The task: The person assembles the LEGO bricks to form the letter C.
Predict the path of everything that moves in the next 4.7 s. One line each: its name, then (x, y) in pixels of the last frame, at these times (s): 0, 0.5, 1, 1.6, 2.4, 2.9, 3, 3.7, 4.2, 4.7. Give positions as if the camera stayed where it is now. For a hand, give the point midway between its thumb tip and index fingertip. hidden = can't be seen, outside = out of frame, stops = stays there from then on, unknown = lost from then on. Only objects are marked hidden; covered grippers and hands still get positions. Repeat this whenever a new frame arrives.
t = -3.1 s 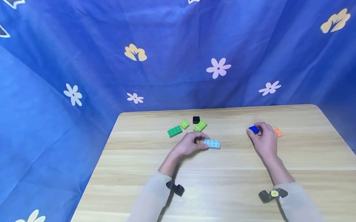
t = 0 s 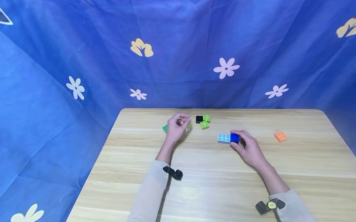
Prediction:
lime green square brick: (189, 125) (188, 123) (203, 128) (217, 134) (218, 136) stops
left hand: (181, 119) (179, 123) (193, 128) (208, 135) (210, 136) (210, 136) (210, 137) (196, 124) (197, 126) (197, 128)

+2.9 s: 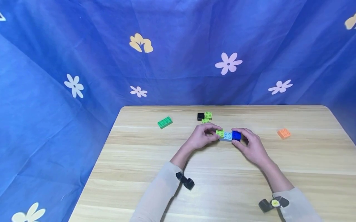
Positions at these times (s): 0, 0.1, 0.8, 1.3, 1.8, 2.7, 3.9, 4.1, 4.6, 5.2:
lime green square brick: (205, 121) (205, 121) (205, 121) (207, 123) (207, 124) (216, 128) (221, 131) stops
left hand: (211, 134) (211, 134) (197, 121) (198, 123) (198, 125) (208, 129) (213, 132) (213, 132) (213, 132) (203, 121)

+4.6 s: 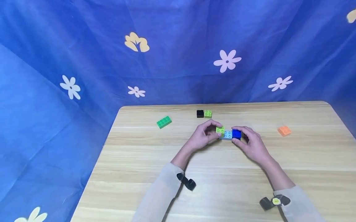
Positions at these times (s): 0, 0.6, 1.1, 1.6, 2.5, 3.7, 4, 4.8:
black square brick: (200, 113) (200, 113) (200, 113) (201, 115) (218, 123) (221, 127) stops
left hand: (212, 131) (202, 120) (189, 112) (192, 115) (207, 123) (213, 127) stops

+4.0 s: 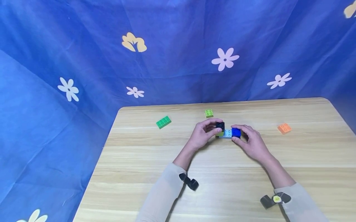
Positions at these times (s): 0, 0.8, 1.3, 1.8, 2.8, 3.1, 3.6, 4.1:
lime green square brick: (209, 113) (209, 113) (209, 113) (210, 114) (217, 121) (219, 122) stops
left hand: (213, 126) (213, 126) (197, 109) (202, 113) (207, 121) (210, 123) stops

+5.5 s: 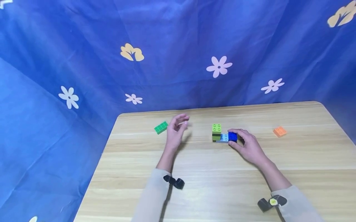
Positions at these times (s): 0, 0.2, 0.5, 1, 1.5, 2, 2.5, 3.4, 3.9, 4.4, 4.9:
lime green square brick: (217, 128) (217, 128) (217, 128) (217, 128) (217, 128) (217, 128) (217, 128) (217, 128) (215, 128) (209, 126) (209, 126)
green long brick: (161, 128) (161, 128) (161, 128) (162, 128) (168, 123) (215, 121) (225, 126) (226, 126) (227, 125) (220, 123) (220, 123)
orange square brick: (280, 131) (280, 131) (280, 131) (280, 131) (280, 131) (280, 131) (280, 131) (280, 131) (280, 131) (280, 131) (267, 130)
left hand: (177, 119) (160, 121) (145, 123) (149, 129) (155, 127) (198, 124) (212, 127) (213, 129) (212, 126) (207, 124) (206, 124)

